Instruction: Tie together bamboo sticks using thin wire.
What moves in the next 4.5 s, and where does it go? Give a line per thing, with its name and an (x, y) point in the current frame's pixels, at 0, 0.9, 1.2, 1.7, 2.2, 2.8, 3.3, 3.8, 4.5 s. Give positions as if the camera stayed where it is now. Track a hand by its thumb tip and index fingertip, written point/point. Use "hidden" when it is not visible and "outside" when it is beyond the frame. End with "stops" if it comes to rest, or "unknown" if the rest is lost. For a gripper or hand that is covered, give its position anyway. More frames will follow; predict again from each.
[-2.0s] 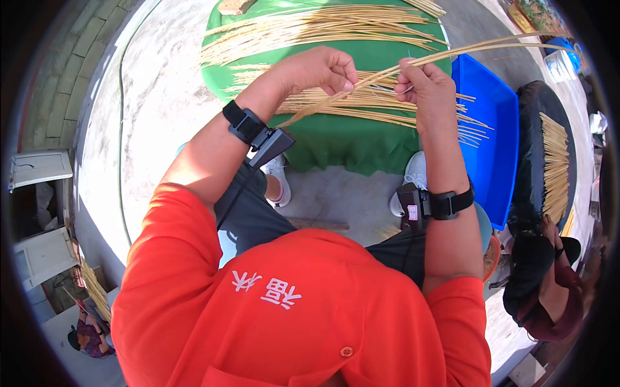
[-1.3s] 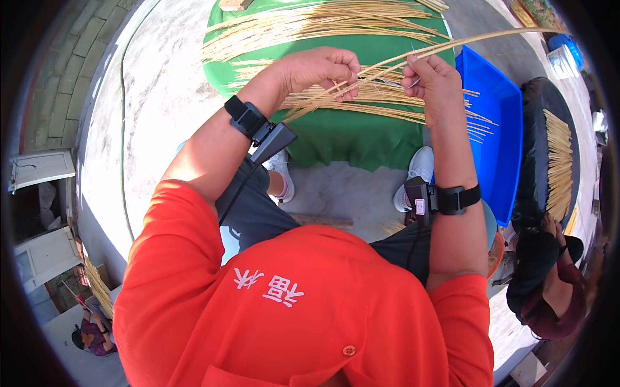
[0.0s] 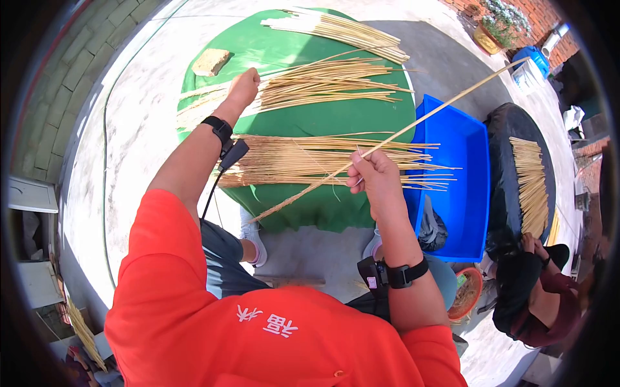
long thin bamboo stick: (373, 151) (362, 157) (368, 159) (358, 160) (354, 161) stops
thin bamboo stick: (286, 69) (267, 81) (269, 79) (251, 65) hidden hidden hidden hidden hidden
needle with thin wire: (359, 174) (356, 178) (361, 178) (351, 180) stops
left hand: (255, 80)/(257, 78) (248, 107)/(249, 98) (248, 95)/(247, 89) (241, 75)/(239, 70) (290, 109)/(284, 86) (279, 116)/(281, 108) (258, 88)/(266, 84) (277, 102)/(280, 98) (293, 118)/(288, 115)

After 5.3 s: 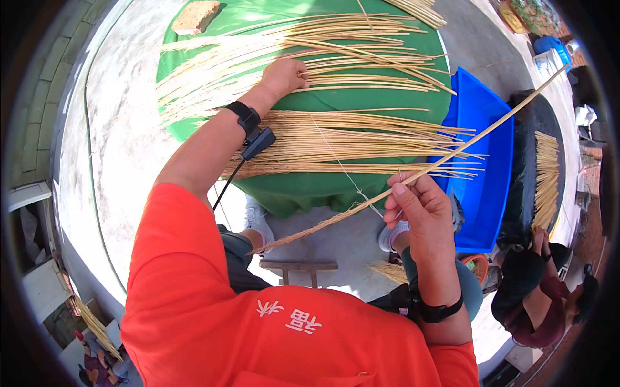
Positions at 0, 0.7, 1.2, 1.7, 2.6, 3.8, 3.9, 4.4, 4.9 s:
long thin bamboo stick: (403, 183) (406, 183) (409, 175) (411, 175) (416, 174) (415, 140) (413, 149) (436, 173) (423, 161)
needle with thin wire: (398, 208) (399, 209) (400, 202) (402, 202) (408, 202) (395, 180) (396, 189) (434, 201) (428, 188)
left hand: (306, 80)/(302, 75) (290, 47)/(293, 39) (292, 51)/(289, 48) (287, 13)/(285, 10) outside (389, 156)/(389, 167) (391, 161)/(388, 174) (375, 167)/(373, 167) (337, 180)/(333, 183)

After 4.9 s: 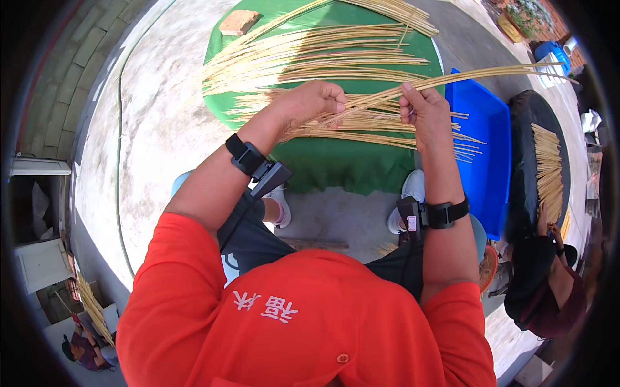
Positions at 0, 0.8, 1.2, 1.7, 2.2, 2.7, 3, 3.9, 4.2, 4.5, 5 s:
long thin bamboo stick: (402, 91) (392, 72) (319, 1) (394, 97) (393, 98) (411, 99) (411, 98) (415, 96) (417, 96) (411, 96) (404, 98)
needle with thin wire: (410, 110) (385, 117) (380, 120) (384, 120) (393, 119) (409, 119) (411, 119) (425, 111) (429, 111) (423, 110) (424, 108)
left hand: (346, 108)/(343, 112) (343, 90)/(338, 87) (290, 19)/(286, 12) (370, 100)/(359, 98) (380, 99)/(379, 105) (378, 98)/(377, 103) (377, 107)/(378, 108) (377, 116)/(377, 115) (363, 115)/(368, 120) (359, 121)/(361, 124) (353, 124)/(355, 127)
right hand: (404, 82)/(404, 89) (386, 92)/(380, 97) (380, 96)/(375, 102) (383, 97)/(379, 95) (396, 95)/(389, 93) (406, 96)/(402, 100) (409, 94)/(406, 99) (426, 85)/(424, 94) (432, 83)/(430, 93) (425, 83)/(423, 91) (426, 81)/(425, 90)

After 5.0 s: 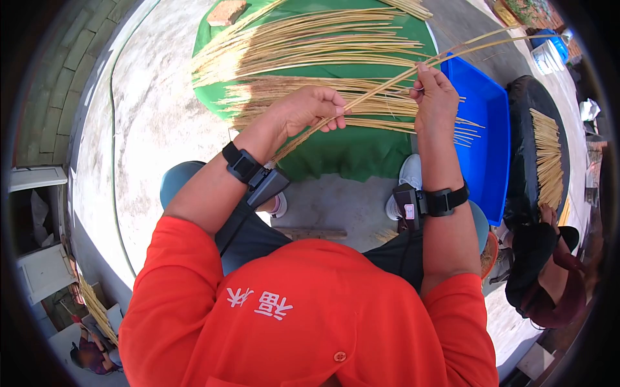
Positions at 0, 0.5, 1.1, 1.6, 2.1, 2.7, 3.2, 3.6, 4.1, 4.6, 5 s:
long thin bamboo stick: (397, 79) (343, 40) (367, 59) (369, 61) hidden hidden (371, 63) (371, 65) (372, 67) stops
needle with thin wire: (418, 89) (369, 106) (344, 106) (347, 100) (348, 98) hidden hidden hidden (348, 97) stops
left hand: (344, 108)/(346, 110) (314, 65)/(318, 67) (335, 79)/(338, 84) (338, 79)/(340, 84) unknown
right hand: (420, 61)/(419, 71) (366, 87)/(365, 89) (346, 100)/(349, 100) stops

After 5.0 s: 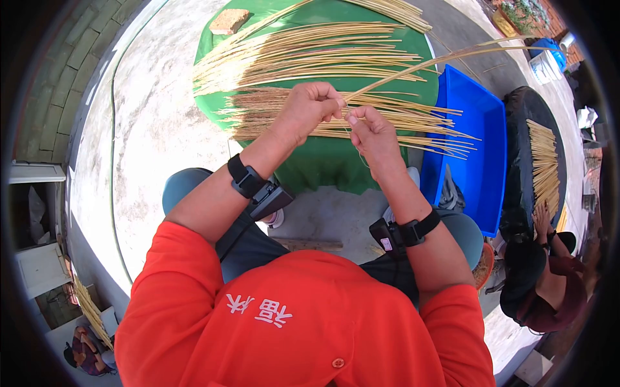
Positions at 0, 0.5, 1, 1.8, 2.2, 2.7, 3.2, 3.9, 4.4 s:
long thin bamboo stick: (374, 85) (375, 90) (381, 104) (375, 100) (385, 110) (364, 98) (342, 93) hidden hidden
bundle of bamboo sticks: (337, 120) (337, 120) (337, 120) (337, 120) (337, 120) (337, 120) (337, 120) (363, 91) (367, 93)
needle with thin wire: (349, 114) (349, 115) (350, 121) (347, 108) (355, 115) (368, 72) (400, 70) (396, 75) (385, 88)
left hand: (342, 98)/(342, 103) (344, 104)/(345, 107) (346, 112)/(348, 115) (345, 102)/(343, 100) (356, 111)/(354, 109) (331, 93)/(332, 91) (313, 85)/(313, 85) (311, 82)/(310, 78) (323, 105)/(318, 87)
right hand: (348, 116)/(347, 118) (350, 117)/(348, 121) (354, 114)/(355, 119) (377, 107)/(381, 96) (358, 110)/(362, 104) (388, 52)/(383, 55) (413, 56)/(411, 61) (413, 64)/(410, 67) (402, 75)/(397, 76)

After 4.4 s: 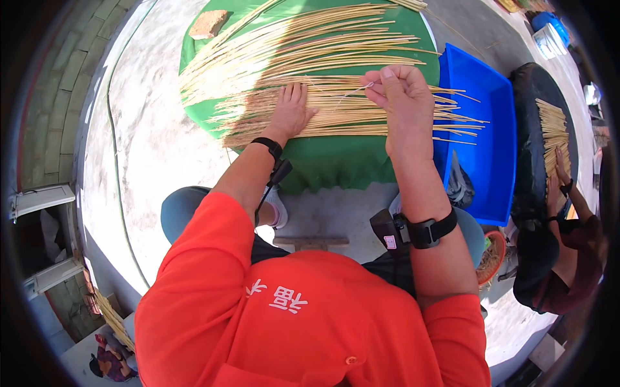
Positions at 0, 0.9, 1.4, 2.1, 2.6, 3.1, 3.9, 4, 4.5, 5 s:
bundle of bamboo sticks: (331, 108) (348, 113) (353, 118) (357, 129) (357, 118) (362, 123) (327, 120) (322, 123) (278, 189) (378, 137)
needle with thin wire: (368, 85) (382, 83) (390, 81) (387, 77) (394, 78) (392, 76) (367, 56) (367, 57) (340, 97) hidden
left hand: (313, 102)/(305, 84) (305, 85)/(307, 80) (308, 94)/(308, 88) (308, 129)/(316, 88) (307, 104)/(313, 93) (321, 115)/(314, 99) (316, 119)/(321, 108) (312, 120)/(316, 111) (281, 145)/(288, 131) (363, 129)/(360, 105)

